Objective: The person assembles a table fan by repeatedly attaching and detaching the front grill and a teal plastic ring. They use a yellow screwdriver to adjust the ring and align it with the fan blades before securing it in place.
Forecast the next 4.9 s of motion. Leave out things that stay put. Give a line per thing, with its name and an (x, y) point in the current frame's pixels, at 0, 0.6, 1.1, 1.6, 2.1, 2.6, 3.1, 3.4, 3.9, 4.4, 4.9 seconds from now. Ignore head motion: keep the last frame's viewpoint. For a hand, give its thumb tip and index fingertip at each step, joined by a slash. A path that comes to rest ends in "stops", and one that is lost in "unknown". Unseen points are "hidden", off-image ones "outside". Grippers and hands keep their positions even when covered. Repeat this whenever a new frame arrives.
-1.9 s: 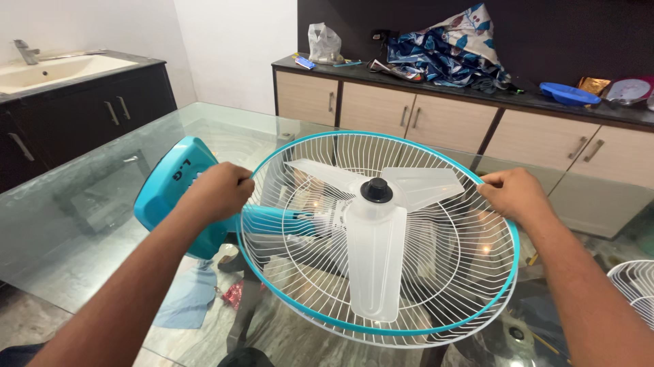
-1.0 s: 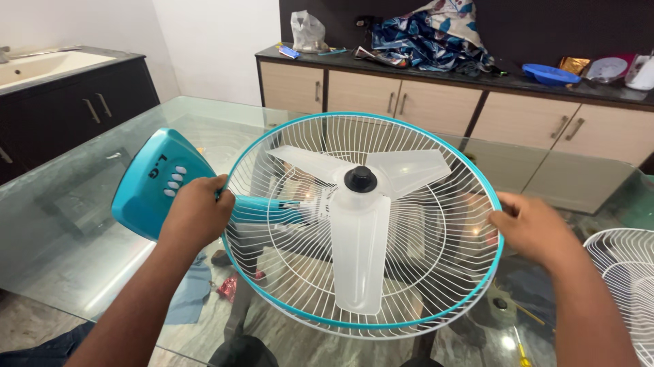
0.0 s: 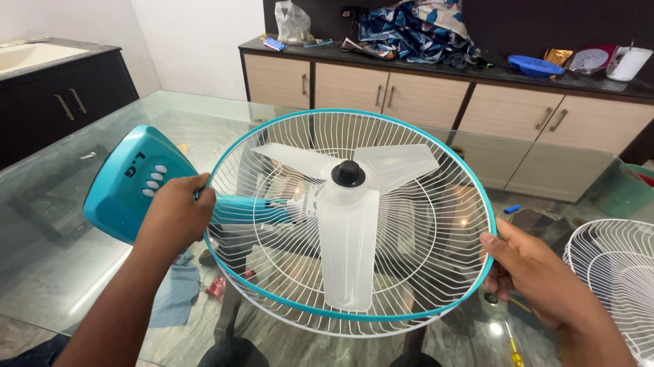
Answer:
left hand: (213, 192)/(215, 188) (216, 188)/(216, 182) (217, 188)/(213, 178) stops
right hand: (484, 233)/(469, 240) (486, 237)/(479, 212) (470, 181)/(468, 175) (475, 186)/(471, 179) stops

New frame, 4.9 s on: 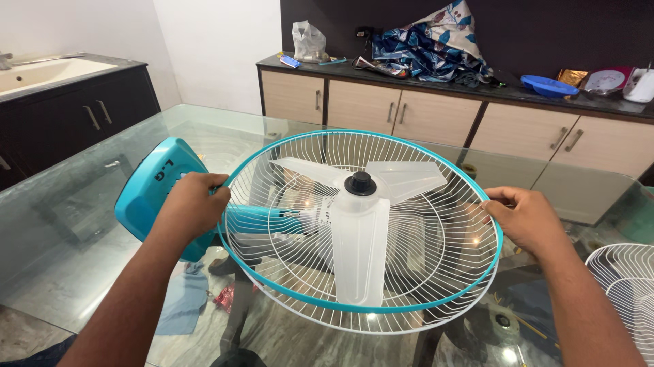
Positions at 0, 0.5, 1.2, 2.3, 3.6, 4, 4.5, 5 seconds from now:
right hand: (486, 205)/(486, 197) (487, 205)/(486, 198) (485, 205)/(483, 197) (486, 206)/(485, 199) (489, 209)/(486, 200) (497, 233)/(486, 228) (488, 246)/(472, 227) (494, 269)/(499, 235)

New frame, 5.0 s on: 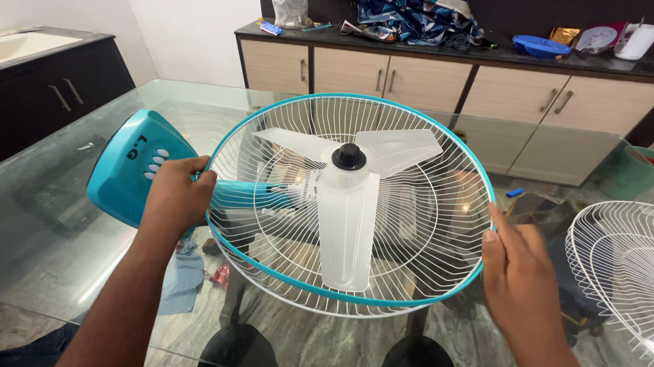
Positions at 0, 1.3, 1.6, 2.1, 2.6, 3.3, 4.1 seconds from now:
left hand: (212, 175)/(214, 167) (216, 187)/(226, 191) (233, 267)/(237, 229) (236, 255)/(227, 239) (231, 253)/(250, 234) (258, 252)/(240, 235) (247, 254)/(247, 240)
right hand: (488, 234)/(493, 200) (404, 300)/(405, 297) (404, 300)/(406, 299) (398, 299)/(405, 294) (402, 285)/(408, 286) (364, 300)/(380, 273) (393, 294)/(390, 269)

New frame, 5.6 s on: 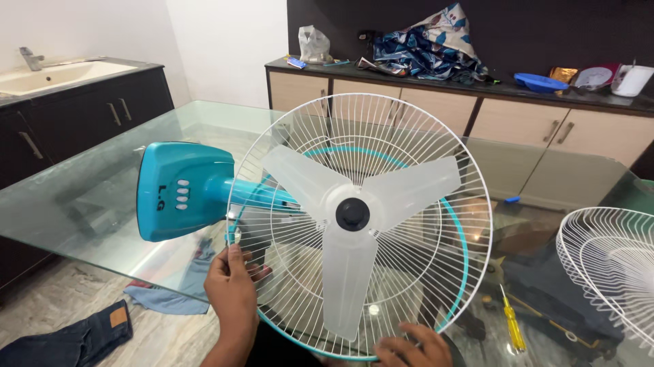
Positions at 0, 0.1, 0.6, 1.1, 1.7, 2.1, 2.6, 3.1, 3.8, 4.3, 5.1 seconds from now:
teal plastic ring: (350, 254) (347, 254) (337, 254) (355, 220) (367, 212) (363, 205) (362, 205) (358, 208) (359, 212) (360, 213) (360, 204)
left hand: (233, 247)/(245, 250) (233, 249)/(244, 250) (227, 255)/(241, 257) (240, 233)/(246, 232) (240, 202)/(235, 207) (239, 176)/(238, 172) (241, 175)/(241, 181) (237, 181)/(238, 186) (237, 183)/(238, 184) (238, 186)/(238, 192) (236, 203)/(238, 198)
right hand: (375, 359)/(379, 346) (392, 357)/(407, 342) (482, 282)/(467, 275) (475, 257)/(458, 262) (491, 251)/(491, 249) (491, 214)/(498, 196) (484, 198)/(484, 201) (481, 206)/(480, 207) (482, 209)/(482, 203) (482, 212)/(483, 205) (480, 234)/(479, 224)

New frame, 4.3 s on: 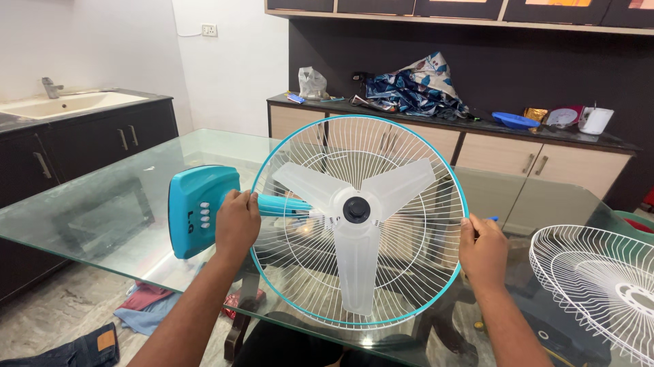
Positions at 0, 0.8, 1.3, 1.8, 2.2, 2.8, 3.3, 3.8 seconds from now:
left hand: (254, 194)/(252, 201) (252, 208)/(253, 205) (251, 222)/(252, 217) (250, 215)/(251, 207) (250, 215)/(251, 208) (250, 212)/(248, 211) (251, 213)/(254, 222) (255, 190)/(254, 195)
right hand: (465, 220)/(465, 215) (464, 238)/(462, 231) (455, 257)/(458, 244) (460, 249)/(460, 236) (460, 250)/(464, 233) (460, 249)/(465, 235) (458, 248)/(462, 236) (461, 218)/(464, 222)

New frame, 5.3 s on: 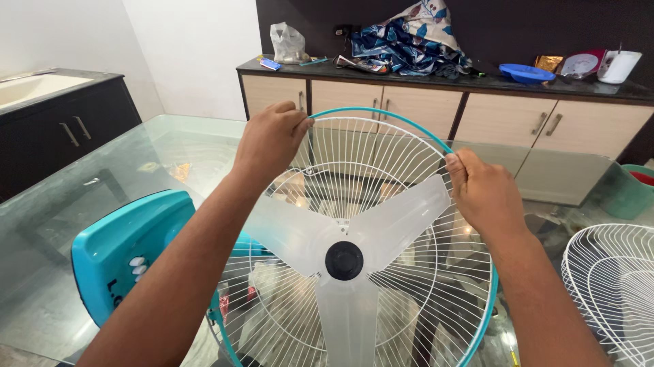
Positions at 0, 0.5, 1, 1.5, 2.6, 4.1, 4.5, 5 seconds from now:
teal plastic ring: (355, 255) (380, 247) (311, 352) outside outside outside outside outside
yellow screwdriver: (514, 356) (514, 356) (514, 356) (514, 356) outside outside outside outside
left hand: (311, 119)/(301, 129) (271, 178)/(266, 190) outside/(86, 365) outside outside outside outside outside
right hand: (448, 155)/(457, 172) (520, 161)/(508, 170) (552, 312)/(520, 306) outside/(555, 366) outside outside outside outside

